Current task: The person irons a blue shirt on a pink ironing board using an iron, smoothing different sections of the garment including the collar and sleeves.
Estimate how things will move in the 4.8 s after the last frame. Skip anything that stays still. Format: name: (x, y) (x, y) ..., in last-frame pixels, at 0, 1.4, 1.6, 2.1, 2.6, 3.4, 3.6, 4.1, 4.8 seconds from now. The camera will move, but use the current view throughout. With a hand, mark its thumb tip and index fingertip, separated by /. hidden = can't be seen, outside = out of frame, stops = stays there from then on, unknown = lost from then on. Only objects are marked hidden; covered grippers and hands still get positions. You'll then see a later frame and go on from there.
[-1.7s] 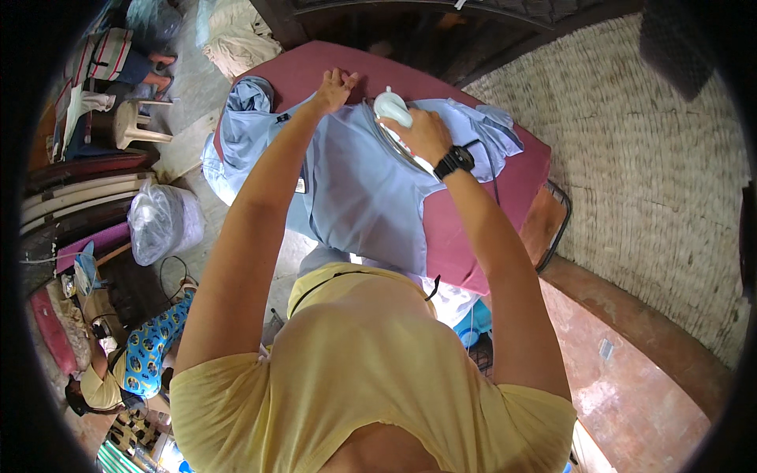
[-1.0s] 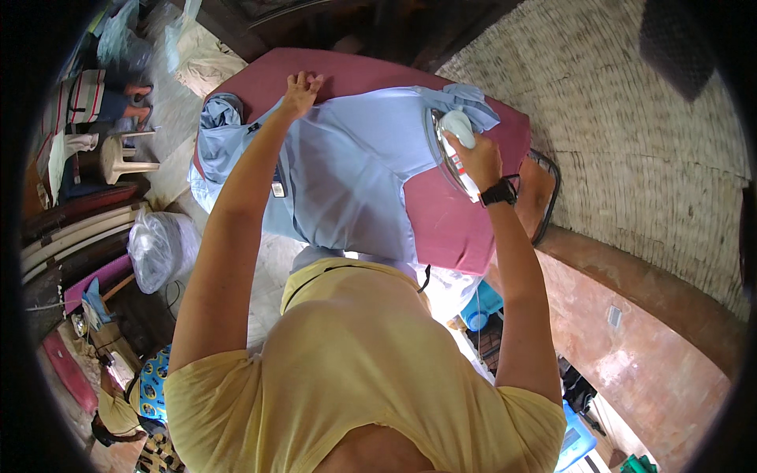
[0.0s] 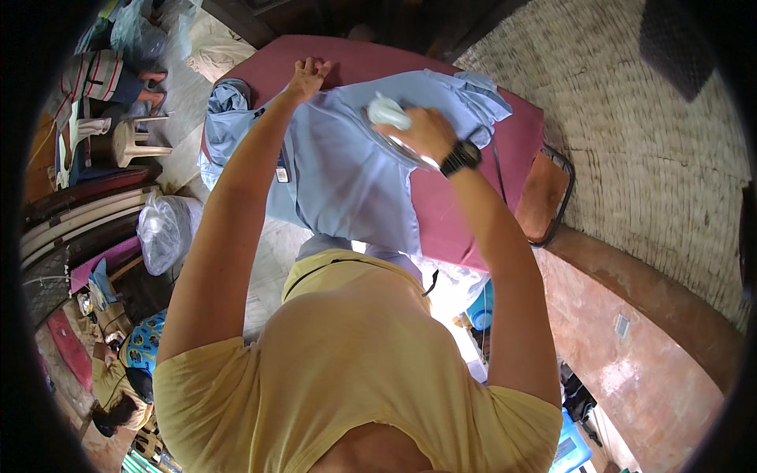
white clothes iron: (397, 132) (448, 142) (434, 107) (423, 97) (381, 118) (428, 146) (438, 123) (461, 157) (551, 212)
light blue shirt: (337, 160) (337, 160) (337, 160) (337, 160) (337, 160) (337, 160) (337, 160) (337, 160) (329, 135)
left hand: (316, 79)/(328, 65) (322, 77)/(332, 61) (320, 78)/(330, 62) (319, 77)/(331, 62) (326, 79)/(336, 62) (328, 75)/(338, 61) (327, 77)/(337, 64) (325, 75)/(332, 65) (415, 96)/(413, 90)
right hand: (380, 131)/(399, 121) (443, 134)/(462, 136) (423, 93)/(446, 100) (402, 83)/(427, 88) (375, 118)/(397, 113) (434, 141)/(452, 141) (441, 113)/(459, 118) (446, 144)/(460, 147) (556, 176)/(560, 199)

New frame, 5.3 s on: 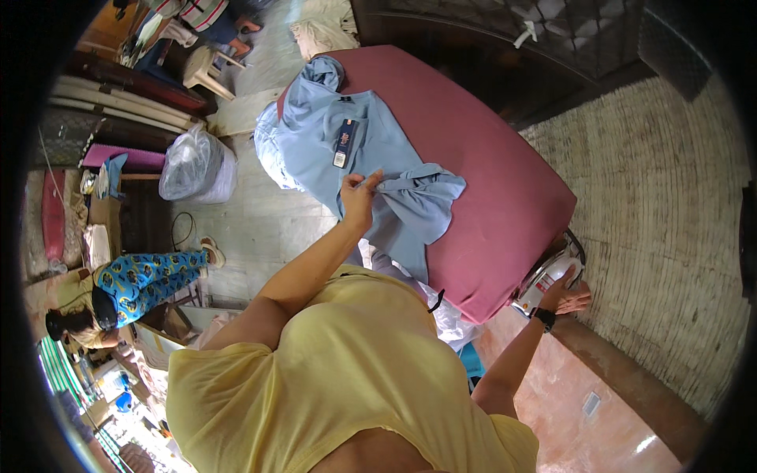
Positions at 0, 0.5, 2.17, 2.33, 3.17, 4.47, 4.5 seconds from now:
light blue shirt: (361, 154) (331, 149) (176, 77) (141, 71) (385, 153) (410, 156) (411, 154)
left hand: (380, 173)/(371, 178) (359, 191)/(369, 189) unknown
right hand: (573, 263)/(580, 281) (414, 113)/(406, 95) outside outside (539, 194)/(542, 182) (509, 204)/(510, 209) (511, 207)/(513, 211)

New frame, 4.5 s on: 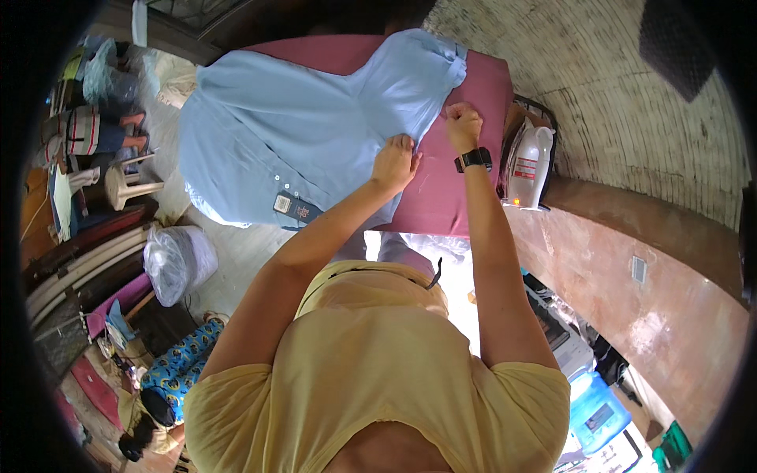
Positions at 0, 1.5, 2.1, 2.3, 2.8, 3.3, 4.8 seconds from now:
left hand: (418, 155)/(412, 143) (423, 127)/(420, 130) (421, 128)/(418, 131) (422, 129)/(419, 131) (419, 140)/(433, 123) (417, 147)/(441, 119) (412, 143)/(411, 142)
right hand: (445, 109)/(449, 112) (430, 135)/(432, 131) (431, 133)/(446, 128) (431, 134)/(448, 128) (433, 136)/(443, 132) (434, 137)/(432, 131) (419, 152)/(429, 147)

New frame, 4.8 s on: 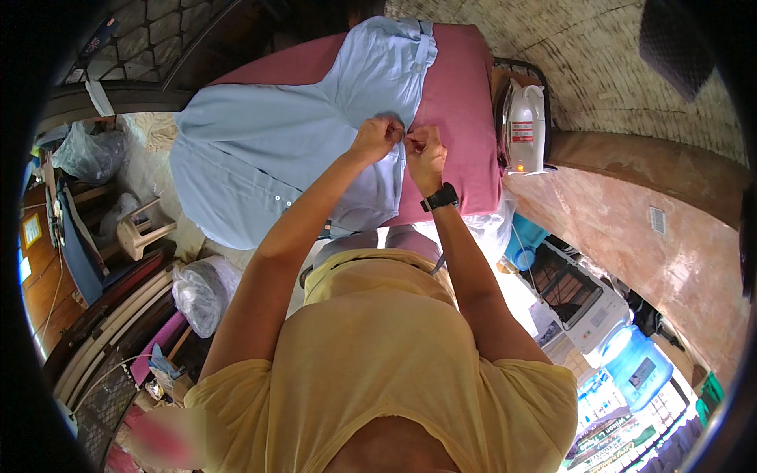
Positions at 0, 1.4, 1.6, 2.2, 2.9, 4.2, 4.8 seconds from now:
left hand: (400, 131)/(399, 130) (404, 146)/(408, 133) (403, 144)/(405, 135) (403, 147)/(406, 137) (401, 149)/(407, 140) stops
right hand: (409, 139)/(417, 132) (417, 137)/(417, 132) (416, 139)/(414, 135) (410, 149)/(413, 144) (411, 148)/(415, 146) (415, 115)/(420, 112) (422, 100)/(423, 97)

